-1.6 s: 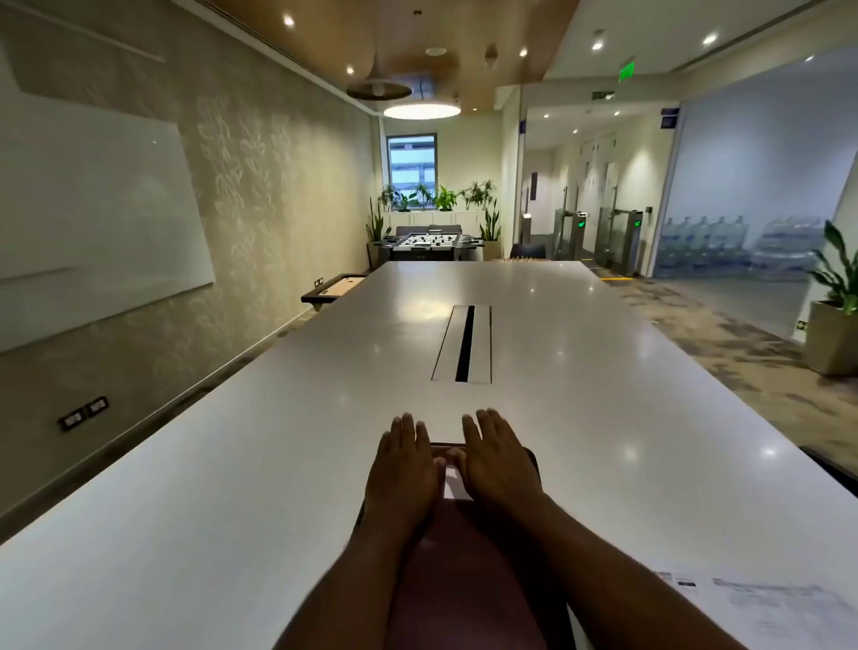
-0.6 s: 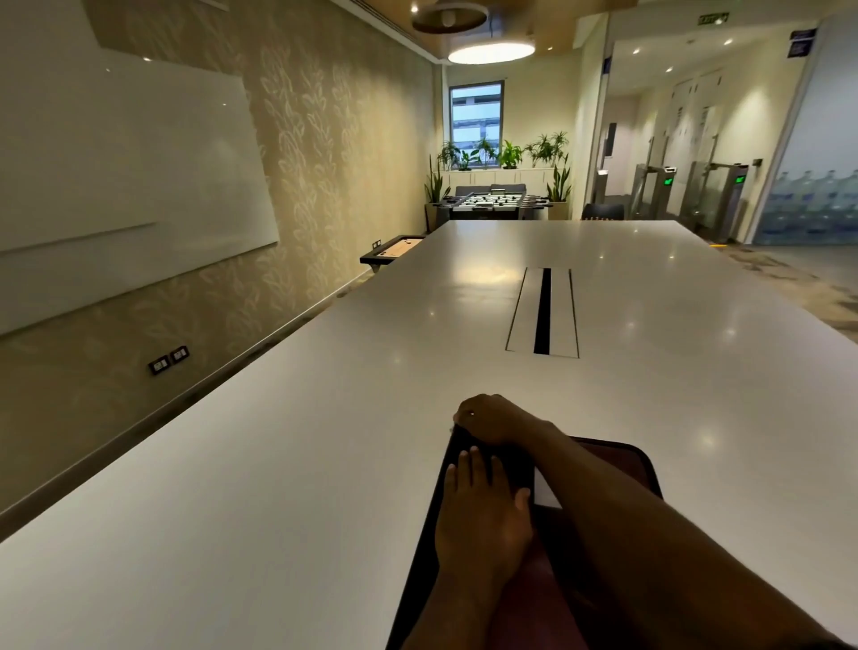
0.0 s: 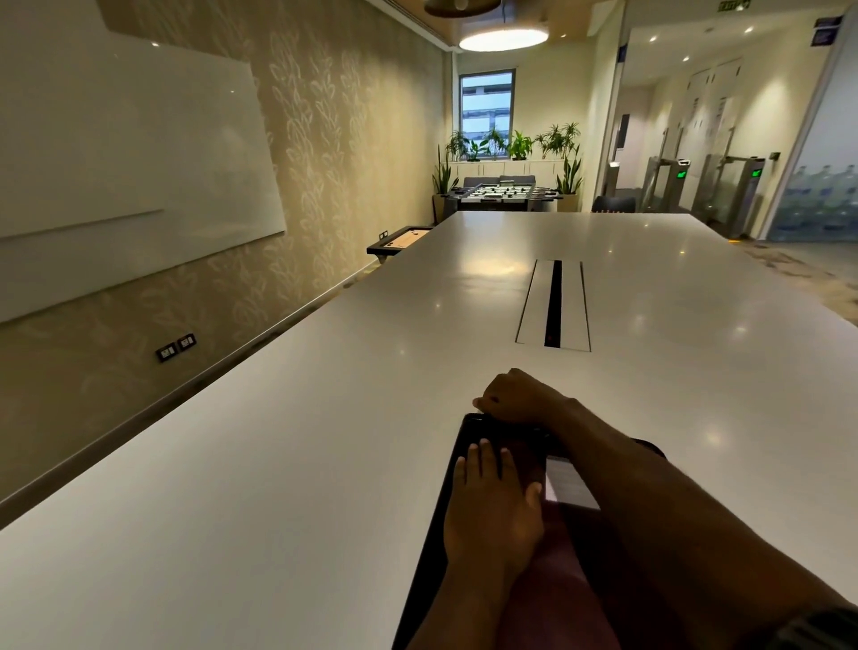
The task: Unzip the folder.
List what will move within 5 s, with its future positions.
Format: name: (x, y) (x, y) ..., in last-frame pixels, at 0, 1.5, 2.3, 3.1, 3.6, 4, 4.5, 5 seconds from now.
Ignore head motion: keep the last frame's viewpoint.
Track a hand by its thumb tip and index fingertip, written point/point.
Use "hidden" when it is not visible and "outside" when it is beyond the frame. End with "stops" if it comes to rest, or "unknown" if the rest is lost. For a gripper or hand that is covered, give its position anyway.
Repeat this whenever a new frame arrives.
maroon zip folder: (547, 556) (552, 548) (545, 555) (531, 581) (532, 583) (541, 585) (554, 601) (564, 618)
left hand: (533, 478)/(500, 438) (532, 475)/(498, 436) (533, 478)/(494, 438) outside/(635, 541) outside/(671, 582) outside/(692, 625) outside outside
right hand: (477, 398)/(509, 412) (501, 412)/(495, 415) (663, 452)/(655, 450) (699, 514)/(684, 512) (706, 537)/(687, 535) (724, 605)/(704, 598) outside outside

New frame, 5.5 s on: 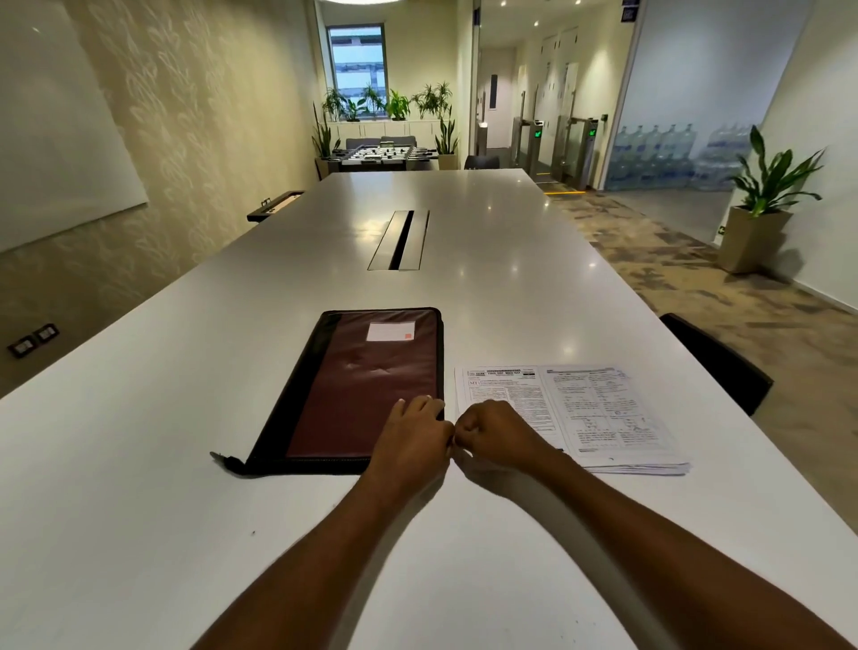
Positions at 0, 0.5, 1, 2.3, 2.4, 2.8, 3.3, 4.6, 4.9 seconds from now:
maroon zip folder: (365, 383) (369, 383) (366, 383) (363, 385) (362, 385) (366, 385) (360, 385) (339, 392) (332, 387)
left hand: (449, 440)/(450, 433) (447, 456)/(448, 453) (393, 487)/(387, 499) (239, 475)/(247, 490) (221, 483)/(228, 496) (279, 476)/(257, 431) (317, 463)/(278, 423) (351, 487)/(319, 411) (302, 482)/(291, 404)
right hand: (461, 439)/(464, 454) (451, 421)/(457, 418) (438, 419)/(445, 418) (435, 424)/(445, 426) (434, 424)/(445, 426) (431, 408)/(442, 411) (431, 409)/(441, 415) (425, 365)/(440, 368) (412, 383)/(432, 380)

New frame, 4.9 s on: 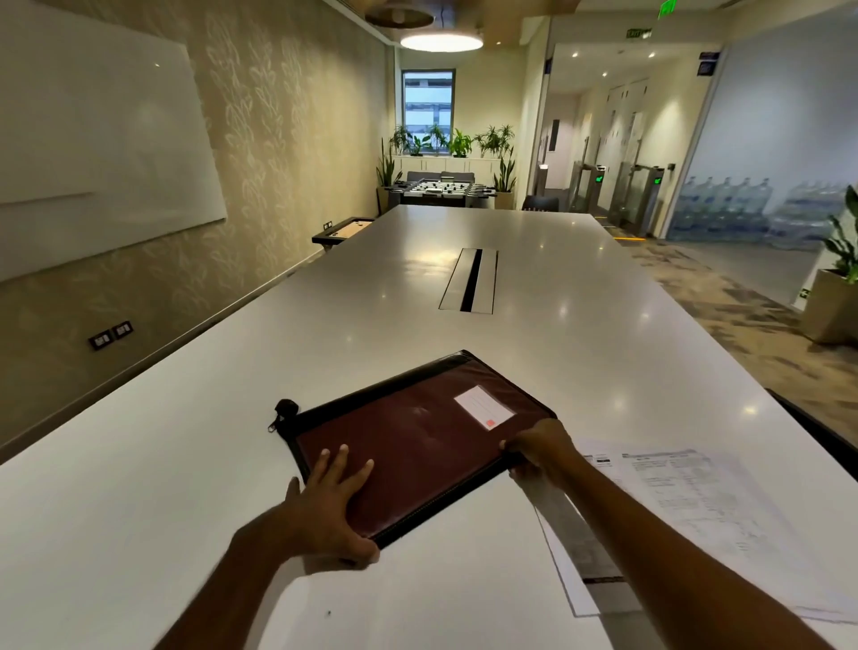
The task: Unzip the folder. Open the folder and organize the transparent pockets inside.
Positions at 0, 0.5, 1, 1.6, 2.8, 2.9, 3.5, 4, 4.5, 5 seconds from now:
maroon zip folder: (413, 442) (404, 437) (386, 426) (409, 448) (426, 393) (427, 394) (423, 399) (424, 399) (420, 400) (418, 394)
left hand: (378, 554)/(368, 456) (345, 547)/(354, 459) (274, 488)/(279, 467) (293, 497)/(290, 442) (385, 451)/(386, 414) (377, 450)/(383, 422) (388, 407)/(387, 397) (480, 453)/(466, 397) (478, 441)/(473, 422) (482, 405)/(486, 394)
right hand: (499, 449)/(518, 447) (515, 416)/(540, 433) (477, 461)/(505, 450) (501, 504)/(531, 507) (495, 326)/(508, 346) (491, 334)/(500, 349) (501, 452)/(479, 394) (490, 309)/(496, 327) (499, 329)/(513, 352) (521, 345)/(492, 390)

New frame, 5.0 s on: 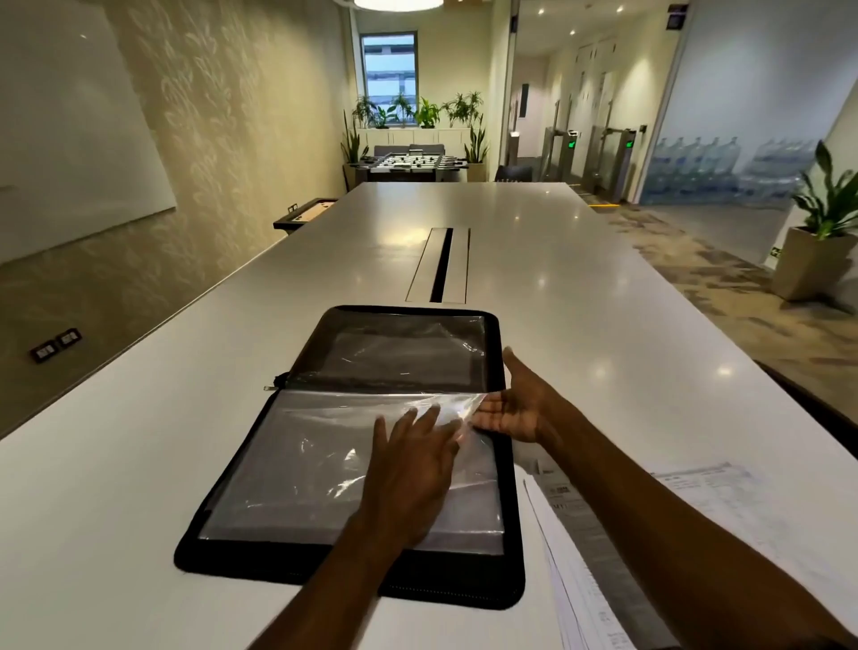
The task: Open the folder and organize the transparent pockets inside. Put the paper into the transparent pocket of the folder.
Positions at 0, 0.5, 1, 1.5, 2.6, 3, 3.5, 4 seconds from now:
stack of printed papers: (657, 543) (657, 543) (735, 602) (735, 510) (747, 466) (736, 463) (736, 503) (668, 489)
left hand: (452, 433)/(458, 414) (496, 429)/(479, 415) (653, 492)/(609, 458) (635, 446)/(630, 456) (618, 435)/(613, 419) (611, 453)/(605, 429) (491, 476)/(471, 483) (459, 461)/(462, 491)
right hand: (496, 349)/(466, 403) (512, 437)/(504, 466) outside (807, 596)/(813, 630) (763, 487)/(753, 474) (750, 498)/(752, 495) (720, 533)/(736, 506) (662, 520)/(666, 499)

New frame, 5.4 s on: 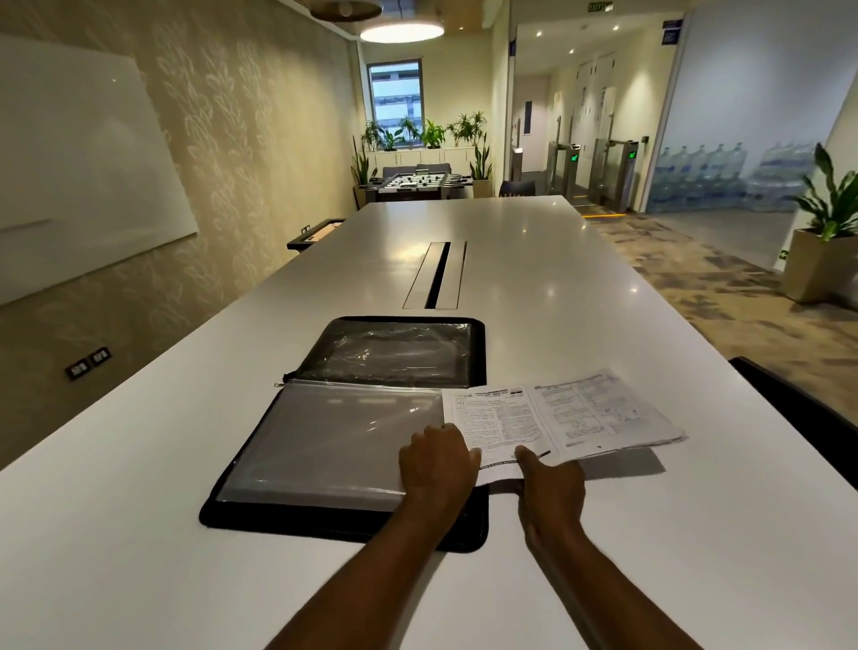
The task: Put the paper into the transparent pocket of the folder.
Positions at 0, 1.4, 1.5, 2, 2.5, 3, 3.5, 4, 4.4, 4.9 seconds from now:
stack of printed papers: (547, 422) (547, 420) (545, 422) (524, 433) (507, 435) (479, 440) (434, 440) (375, 434) (368, 435) (365, 434)
left hand: (474, 442)/(452, 437) (459, 472)/(456, 454) (459, 468)/(457, 450) (462, 491)/(451, 424) (433, 496)/(440, 458) (445, 499)/(451, 466) (454, 504)/(453, 469) (452, 494)/(455, 463) (455, 491)/(458, 461) (474, 476)/(462, 468)
right hand: (516, 451)/(540, 423) (518, 448)/(540, 435) (514, 451)/(534, 436) (480, 459)/(506, 440) (596, 430)/(574, 438) (564, 475)/(557, 462) (530, 454)/(525, 454) (465, 440)/(463, 443) (466, 441)/(465, 440) (476, 425)/(479, 431)

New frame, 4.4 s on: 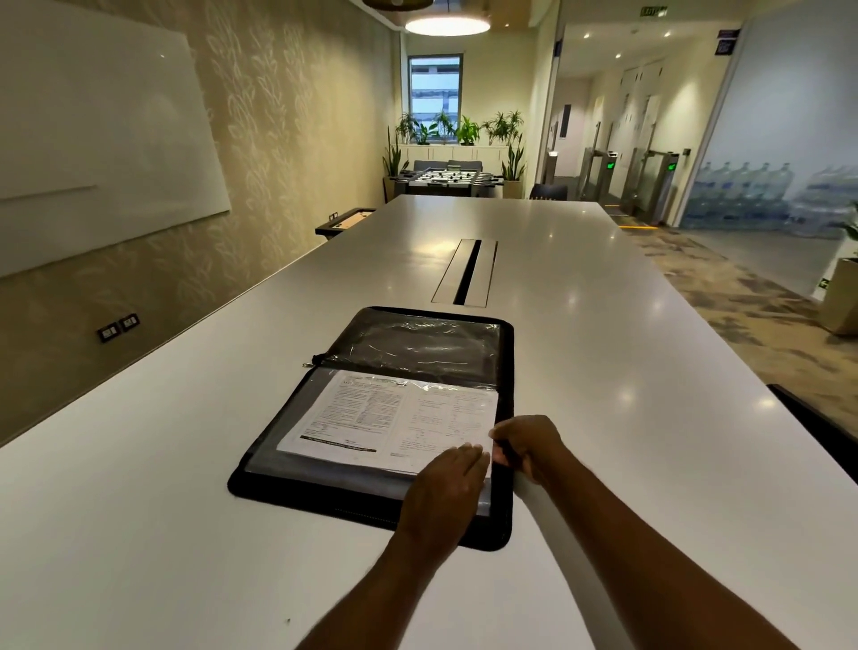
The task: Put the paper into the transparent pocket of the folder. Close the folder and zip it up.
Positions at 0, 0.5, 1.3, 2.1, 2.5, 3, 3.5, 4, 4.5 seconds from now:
maroon zip folder: (399, 399) (399, 398) (403, 396) (413, 407) (413, 420) (409, 424) (410, 420) (420, 424) (442, 408)
stack of printed papers: (398, 422) (395, 422) (402, 422) (433, 428) (457, 427) (469, 415) (474, 410) (491, 414) (491, 414)
left hand: (478, 488)/(484, 459) (503, 475)/(488, 466) (317, 409)/(303, 424) (366, 433)/(353, 437) (414, 459)/(407, 476) (450, 474)/(437, 488) (430, 465)/(414, 457) (336, 466)/(303, 489) (383, 434)/(370, 410)
right hand: (492, 440)/(491, 438) (503, 425)/(506, 431) (492, 400)/(493, 400) (507, 419)/(533, 432) (519, 425)/(564, 402) (513, 429)/(545, 410) (509, 459)/(543, 446) (519, 480)/(580, 455) (542, 483)/(588, 461)

